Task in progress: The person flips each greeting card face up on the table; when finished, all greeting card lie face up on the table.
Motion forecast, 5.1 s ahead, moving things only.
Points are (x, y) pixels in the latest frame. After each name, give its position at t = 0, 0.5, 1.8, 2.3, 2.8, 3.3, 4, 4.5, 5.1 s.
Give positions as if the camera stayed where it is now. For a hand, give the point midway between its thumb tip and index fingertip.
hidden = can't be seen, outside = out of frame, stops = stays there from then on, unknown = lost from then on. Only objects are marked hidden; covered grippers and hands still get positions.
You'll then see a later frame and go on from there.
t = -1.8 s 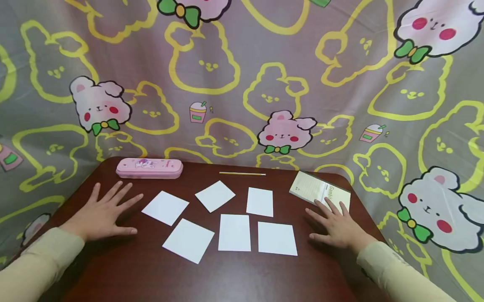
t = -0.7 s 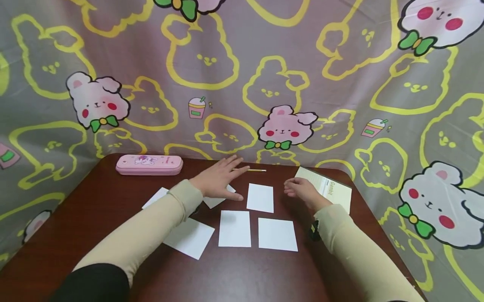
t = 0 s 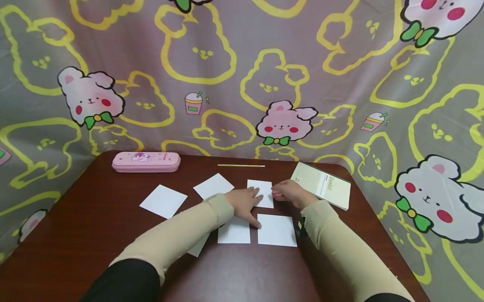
greeting card with red calligraphy (老师您辛苦了): (260, 194) (260, 194) (258, 175) (256, 174) (250, 184) (249, 187) (256, 170) (253, 183) (260, 188)
left hand: (262, 210) (263, 210) (251, 172) (247, 170) (248, 170) (247, 168) (240, 164) (239, 173) (247, 182)
right hand: (272, 189) (272, 187) (271, 173) (270, 178) (266, 181) (261, 180) (269, 178) (269, 181) (275, 184)

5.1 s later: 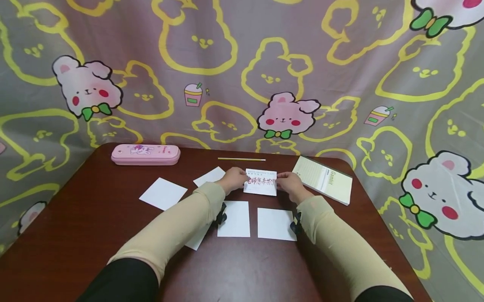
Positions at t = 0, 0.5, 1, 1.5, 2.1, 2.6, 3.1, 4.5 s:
sunflower greeting card: (276, 224) (276, 224) (276, 224) (276, 224) (276, 224) (276, 224) (277, 223) (276, 188)
left hand: (248, 176) (251, 175) (252, 176) (251, 176) (273, 220) (268, 244) (267, 242) (264, 195)
right hand: (276, 179) (276, 177) (273, 178) (272, 179) (293, 200) (297, 214) (296, 213) (293, 188)

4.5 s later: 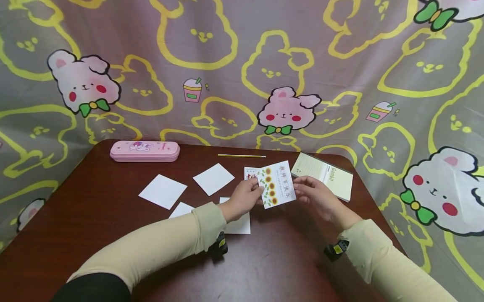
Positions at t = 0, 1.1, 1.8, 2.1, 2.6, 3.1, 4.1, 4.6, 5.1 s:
sunflower greeting card: (276, 185) (274, 196) (280, 202) (280, 204) (281, 207) (289, 204) stops
left hand: (264, 192) (257, 189) (269, 205) (266, 201) (267, 203) (245, 177) (215, 186) stops
right hand: (294, 185) (291, 195) (295, 201) (294, 203) (297, 205) (281, 181) (233, 168) (228, 175) (224, 178)

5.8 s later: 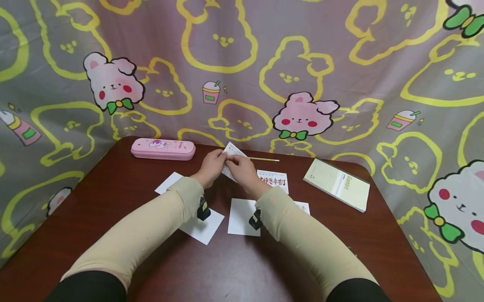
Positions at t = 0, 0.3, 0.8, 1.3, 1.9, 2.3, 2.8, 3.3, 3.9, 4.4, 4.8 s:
greeting card with red calligraphy (桃李满天下): (231, 160) (231, 159) (232, 161) (233, 170) (233, 174) stops
left hand: (227, 155) (222, 153) (219, 155) (215, 167) (224, 177) (224, 182) (225, 177) (243, 209) (242, 229) (243, 226) (249, 222)
right hand: (225, 160) (238, 160) (247, 165) (249, 170) (242, 175) (244, 185) (247, 178) (264, 198) (263, 205) (261, 201) (262, 199)

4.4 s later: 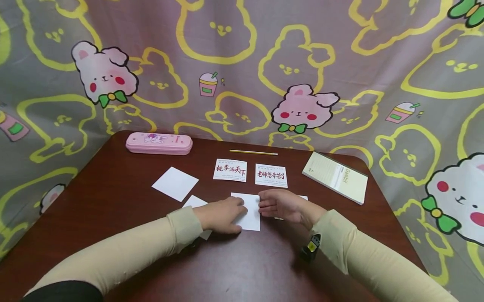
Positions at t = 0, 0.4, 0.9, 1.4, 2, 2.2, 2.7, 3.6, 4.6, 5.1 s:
pink flower greeting card: (245, 211) (246, 211) (246, 204) (247, 187) (242, 202) (240, 215) (243, 212) (251, 183) (249, 199) (251, 199)
left hand: (243, 222) (249, 218) (249, 211) (241, 183) (240, 180) (244, 188) (239, 193) (231, 181) (232, 198) (232, 196)
right hand: (260, 196) (261, 195) (258, 190) (263, 178) (256, 198) (253, 205) (252, 198) (266, 186) (263, 198) (263, 196)

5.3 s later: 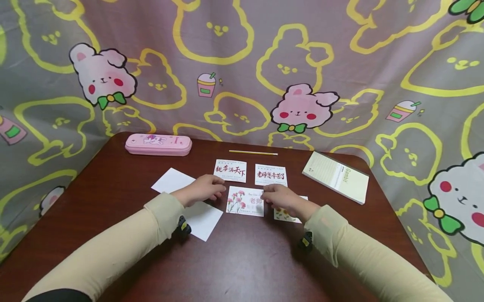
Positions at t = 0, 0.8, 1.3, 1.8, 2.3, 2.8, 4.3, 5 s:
greeting card with red calligraphy (师恩难忘): (174, 183) (174, 183) (180, 183) (181, 181) (181, 172) (175, 167) (192, 167) (189, 173)
left hand: (224, 186) (173, 177) (175, 187) (181, 183) (181, 173) (164, 154) (171, 160) (175, 162)
right hand: (261, 193) (211, 179) (194, 179) (194, 178) (191, 167) (192, 166) (210, 168) (203, 177)

